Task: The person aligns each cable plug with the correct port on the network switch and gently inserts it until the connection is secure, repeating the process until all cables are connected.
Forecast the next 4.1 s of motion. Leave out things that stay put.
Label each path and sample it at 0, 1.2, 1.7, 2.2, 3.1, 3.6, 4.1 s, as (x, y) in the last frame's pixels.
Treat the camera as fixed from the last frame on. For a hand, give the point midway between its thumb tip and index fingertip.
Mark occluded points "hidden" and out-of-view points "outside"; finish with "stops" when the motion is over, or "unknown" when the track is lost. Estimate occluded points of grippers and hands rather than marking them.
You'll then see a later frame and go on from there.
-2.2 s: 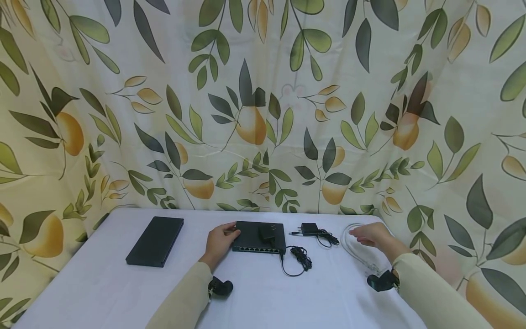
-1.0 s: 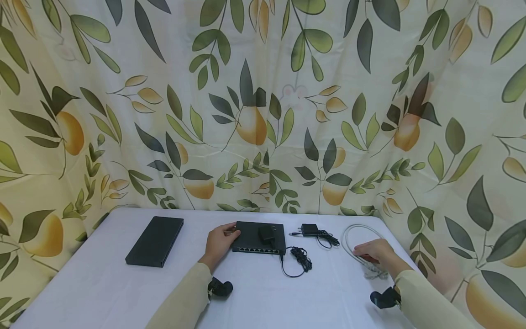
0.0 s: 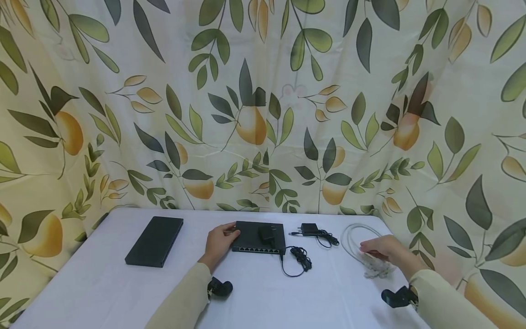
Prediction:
white ethernet cable: (348, 227) (338, 240) (337, 240) (338, 242) (341, 248) (342, 255) (345, 254)
right hand: (369, 247) (359, 275) (346, 285) (333, 287) (317, 286) (304, 284) (317, 280)

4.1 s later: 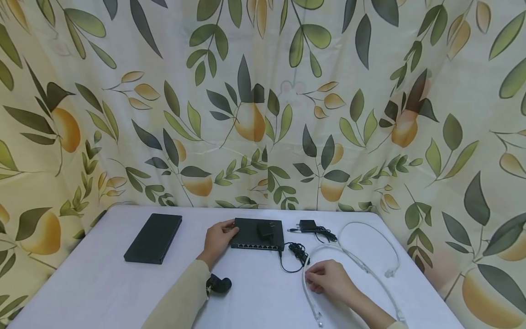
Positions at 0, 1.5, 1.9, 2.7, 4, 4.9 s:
white ethernet cable: (343, 250) (361, 265) (363, 282) (349, 317) (298, 320) (290, 319)
right hand: (315, 276) (316, 296) (307, 294) (298, 283) (294, 282) (283, 277)

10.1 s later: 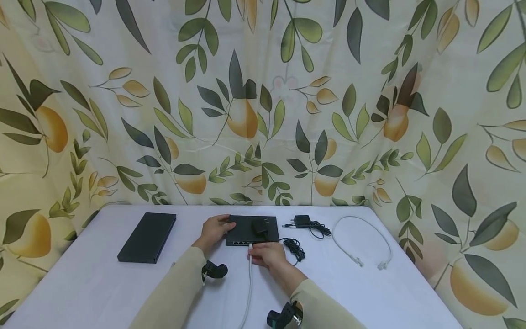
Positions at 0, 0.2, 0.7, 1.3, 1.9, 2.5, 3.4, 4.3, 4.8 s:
right hand: (259, 249) (260, 248) (260, 248) (259, 249) (258, 251) (260, 250) (260, 249) (260, 250) (278, 218)

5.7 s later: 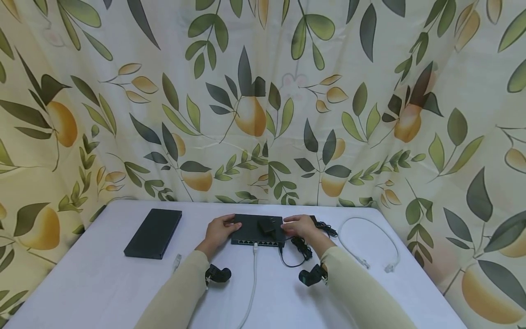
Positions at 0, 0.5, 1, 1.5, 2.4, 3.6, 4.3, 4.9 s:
black network switch with ports: (257, 230) (257, 230) (257, 230) (252, 228) (231, 226) (222, 226) stops
left hand: (248, 219) (248, 219) (246, 220) (241, 220) (221, 218) (154, 216) (154, 226) (147, 229)
right hand: (292, 223) (292, 226) (292, 226) (287, 226) (267, 224) (258, 224) stops

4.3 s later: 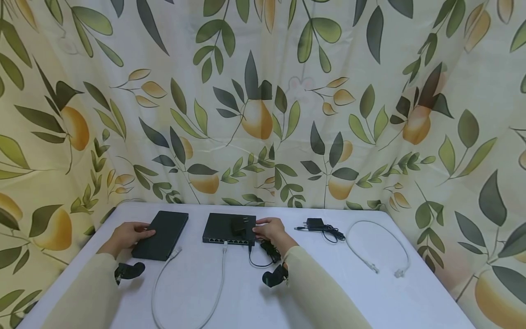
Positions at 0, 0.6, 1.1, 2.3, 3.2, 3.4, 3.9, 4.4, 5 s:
black network switch with ports: (229, 228) (229, 229) (229, 229) (229, 229) (229, 228) (229, 229) (221, 227) (215, 225) (209, 224)
plain flat black switch box: (161, 236) (155, 238) (152, 246) (144, 269) (140, 287) stops
left hand: (162, 228) (155, 231) (152, 237) (143, 260) (139, 276) stops
right hand: (264, 226) (264, 226) (264, 226) (264, 226) (264, 226) (264, 227) (256, 224) (249, 223) (243, 221)

